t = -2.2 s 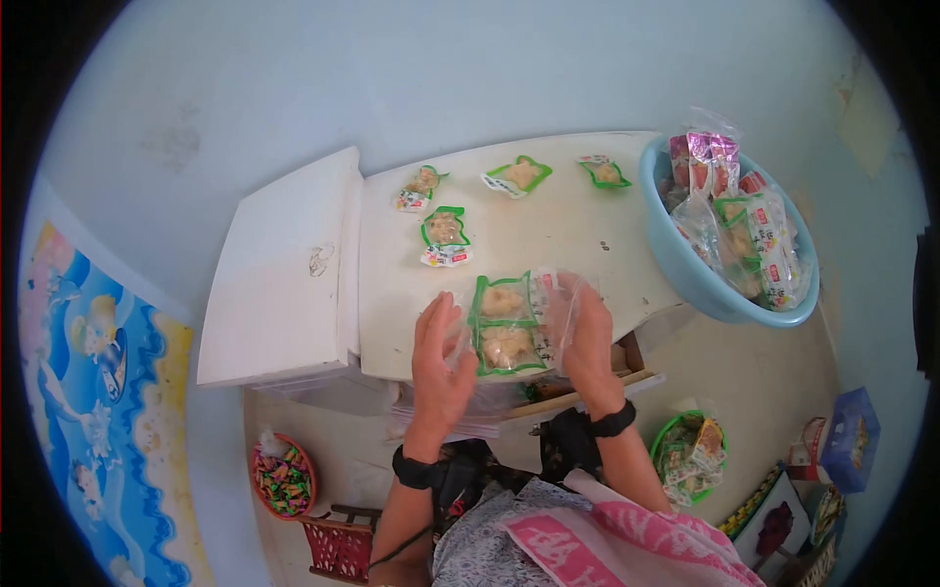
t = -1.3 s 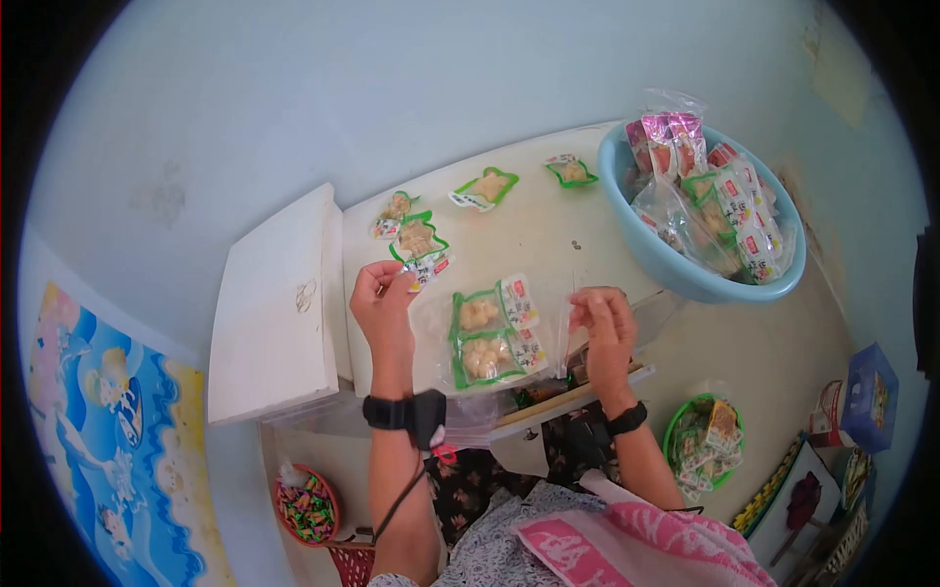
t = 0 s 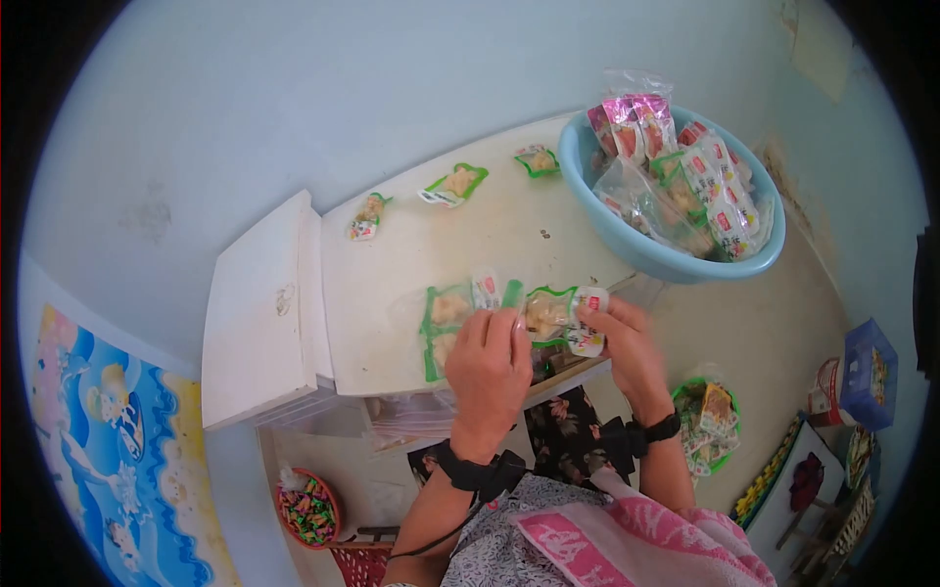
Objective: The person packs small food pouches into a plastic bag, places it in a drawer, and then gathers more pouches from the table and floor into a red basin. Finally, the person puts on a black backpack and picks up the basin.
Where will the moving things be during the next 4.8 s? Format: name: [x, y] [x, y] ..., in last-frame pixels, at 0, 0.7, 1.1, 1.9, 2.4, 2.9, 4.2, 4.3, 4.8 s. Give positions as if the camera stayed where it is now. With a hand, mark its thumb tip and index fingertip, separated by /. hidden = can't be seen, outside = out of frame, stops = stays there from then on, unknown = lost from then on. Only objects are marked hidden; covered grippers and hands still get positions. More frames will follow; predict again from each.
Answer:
clear zip bag with green pouches: [463, 326] [465, 321] [493, 324] [482, 320] [486, 324] [475, 297] [474, 326] [472, 328] [457, 334]
green snack pouch: [560, 317] [464, 298] stops
green snack pouch: [370, 216] [370, 216] [370, 216] [374, 208] [372, 212] [471, 337] [494, 340] [486, 340] [464, 354]
left hand: [518, 325]/[515, 318] [525, 337]/[520, 329] [467, 295]/[458, 280] [388, 224]/[364, 216] [370, 207]/[376, 208] [469, 365]/[466, 318] [554, 343]/[553, 336] [554, 347]/[551, 337] [524, 358]/[519, 353]
right hand: [583, 306]/[570, 304] [495, 288]/[488, 285] [568, 275]/[561, 274] [579, 260]/[577, 264] [581, 264]/[579, 263] [522, 351]/[526, 341] [545, 326]/[542, 330] [535, 321]/[530, 326] [529, 350]/[537, 357]

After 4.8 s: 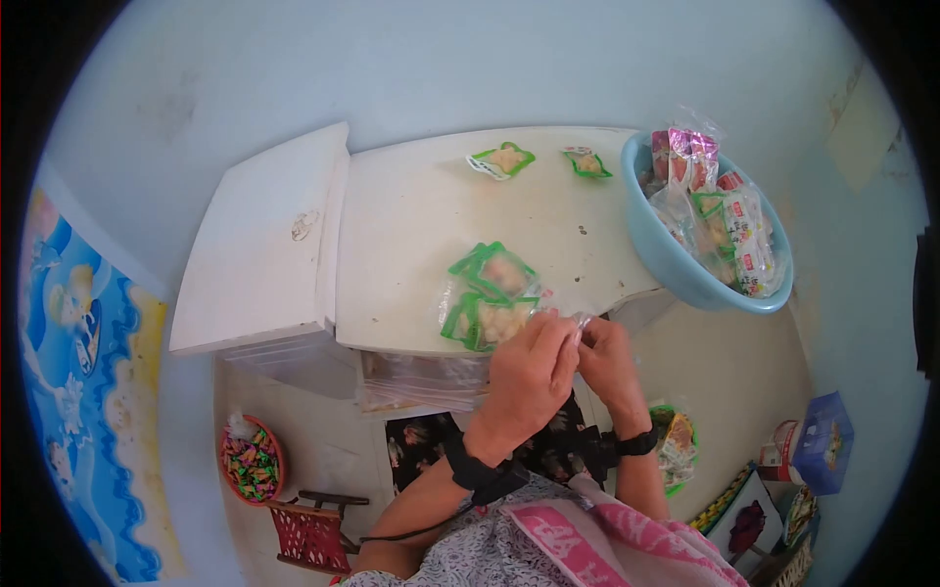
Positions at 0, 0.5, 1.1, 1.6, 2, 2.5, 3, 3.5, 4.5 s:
clear zip bag with green pouches: [499, 301] [501, 301] [509, 300] [468, 268] [463, 293] [479, 260] [494, 261] stops
left hand: [575, 336]/[572, 329] [576, 357]/[572, 338] [520, 375]/[533, 341] [507, 362]/[515, 310] [458, 344]/[387, 287] [489, 292]/[443, 227] [490, 288]/[479, 256] [474, 297]/[467, 268] [456, 260]/[462, 233]
right hand: [560, 333]/[564, 343] [573, 334]/[571, 322] [586, 327]/[604, 301] [520, 248]/[509, 202] [499, 223]/[448, 182] [526, 226]/[493, 189] [507, 307]/[528, 237] [515, 266]/[518, 236] [526, 246]/[514, 226]

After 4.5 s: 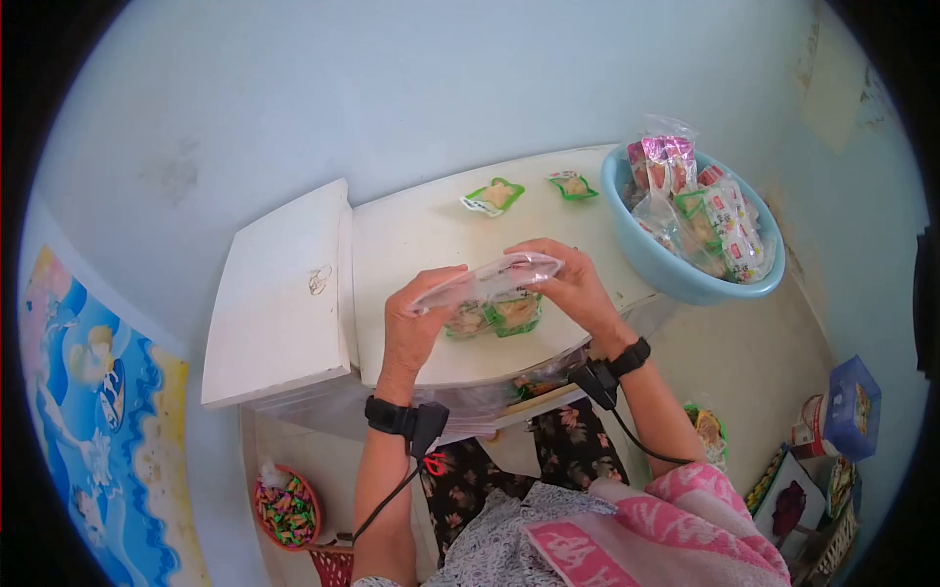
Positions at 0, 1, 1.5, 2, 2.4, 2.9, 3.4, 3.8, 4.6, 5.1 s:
clear zip bag with green pouches: [489, 296] [483, 296] [490, 301] [492, 296] [491, 293] [505, 303] [474, 319] [488, 317] [700, 233] [694, 233]
left hand: [460, 297]/[462, 272] [413, 249]/[429, 229] [447, 286]/[470, 282] [444, 279]/[461, 268] [431, 270]/[399, 236] [490, 332]/[485, 261] [487, 339]/[463, 275] [483, 352]/[458, 292] [478, 348]/[460, 290] [460, 328]/[448, 293]
right hand: [521, 275]/[508, 258] [534, 233]/[524, 226] [533, 258]/[522, 231] [532, 273]/[522, 274] [528, 250]/[535, 271] [534, 266]/[545, 269] [503, 320]/[508, 305] [510, 302]/[518, 297] [714, 224]/[721, 229] [671, 278]/[672, 259]

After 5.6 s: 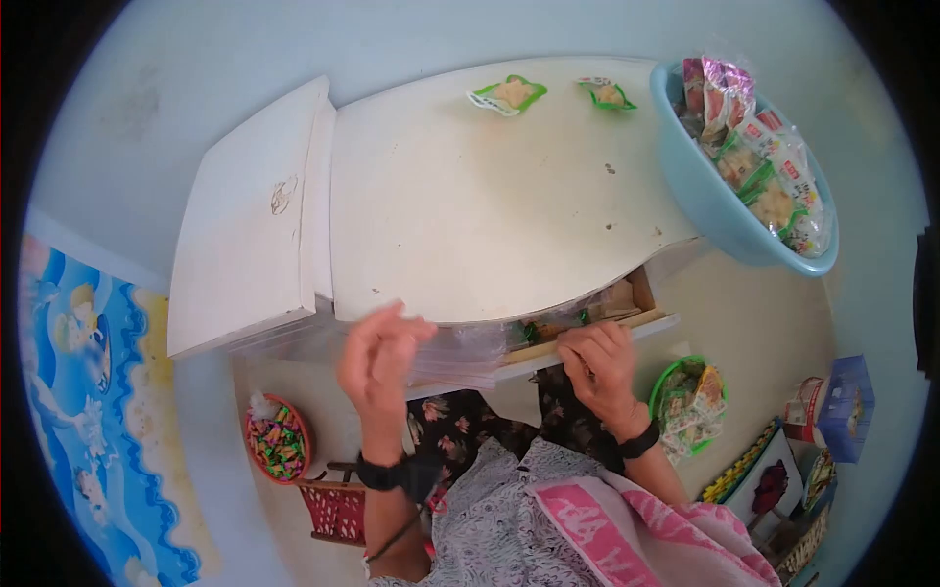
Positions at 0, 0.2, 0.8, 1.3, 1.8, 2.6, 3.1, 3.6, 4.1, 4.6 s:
empty clear zip bag: hidden hidden [463, 350] [495, 349] [495, 350] [569, 333] [515, 341] [508, 334] [460, 324] [439, 316]
left hand: [411, 339]/[400, 305] [496, 384]/[487, 349] [488, 376]/[480, 354] [490, 388]/[491, 378] [488, 378]/[478, 341] [464, 377]/[408, 315] [430, 366]/[438, 365] [400, 355]/[431, 348] [392, 372]/[395, 384] [499, 385]/[470, 376]
right hand: [564, 350]/[567, 348] [562, 347]/[567, 345] [563, 346]/[569, 343] [563, 350]/[570, 344] [534, 355]/[533, 343] [658, 282]/[641, 283] [625, 269]/[616, 260] [616, 269]/[608, 255] [603, 275]/[629, 245] [486, 368]/[480, 362]

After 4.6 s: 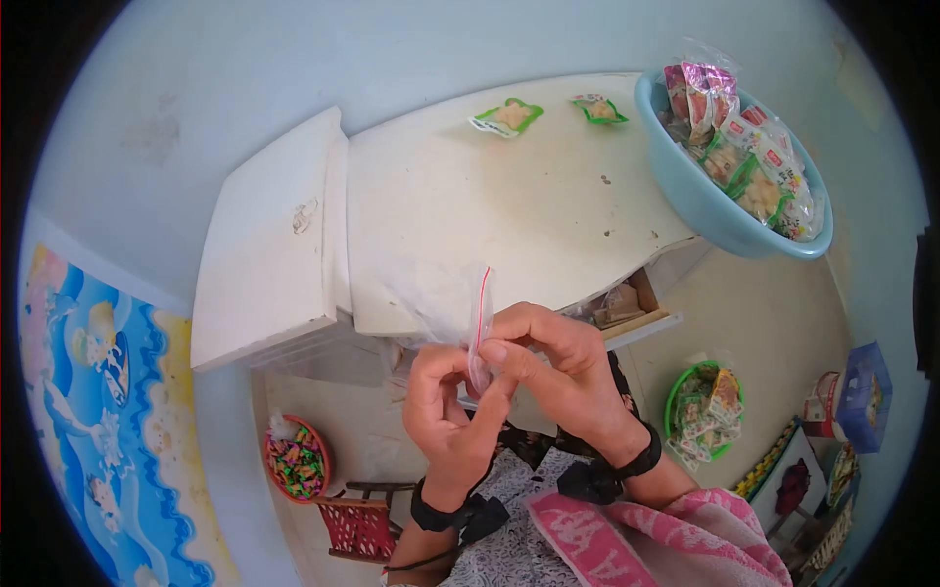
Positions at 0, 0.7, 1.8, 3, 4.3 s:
green snack pouch: [599, 110] [599, 110] [582, 101] [556, 206] [404, 168]
empty clear zip bag: [448, 311] [428, 296] [398, 251] [410, 241] [294, 220]
left hand: [505, 373]/[477, 365] [421, 321]/[414, 315] [439, 256]/[436, 251] [412, 242]/[411, 237] [301, 221]/[294, 212]
right hand: [491, 356]/[486, 352] [497, 274]/[488, 283] [583, 134]/[588, 111] [559, 233]/[553, 220] [476, 160]/[477, 126]

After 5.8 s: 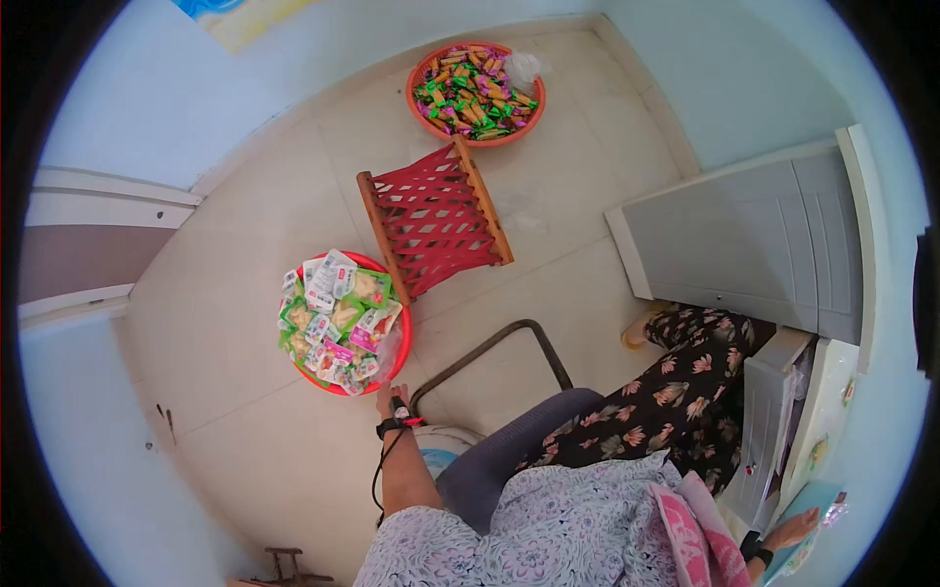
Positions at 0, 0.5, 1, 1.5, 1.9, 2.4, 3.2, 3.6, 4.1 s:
red basin of snack pouches: [347, 323] [345, 317] [345, 319] [353, 325] [358, 329] [372, 333] stops
wooden folding stool with red webbing: [435, 220] [435, 220] [435, 220] [435, 220] [435, 220] [435, 220] [454, 206] [511, 169] [503, 170]
left hand: [382, 378]/[385, 382] [379, 358]/[379, 353] [384, 361]/[379, 351] [383, 373]/[378, 366] [393, 374]/[392, 365] [399, 376]/[402, 368] [438, 265]/[433, 268] [545, 237]/[548, 239] [330, 374]/[313, 379]
right hand: [815, 509]/[819, 507] [833, 488]/[843, 480] [826, 444]/[833, 420] [704, 404]/[701, 383] [610, 393]/[596, 370] [584, 397]/[570, 378] [615, 397]/[605, 380] [618, 386]/[606, 369] [575, 378]/[564, 366]

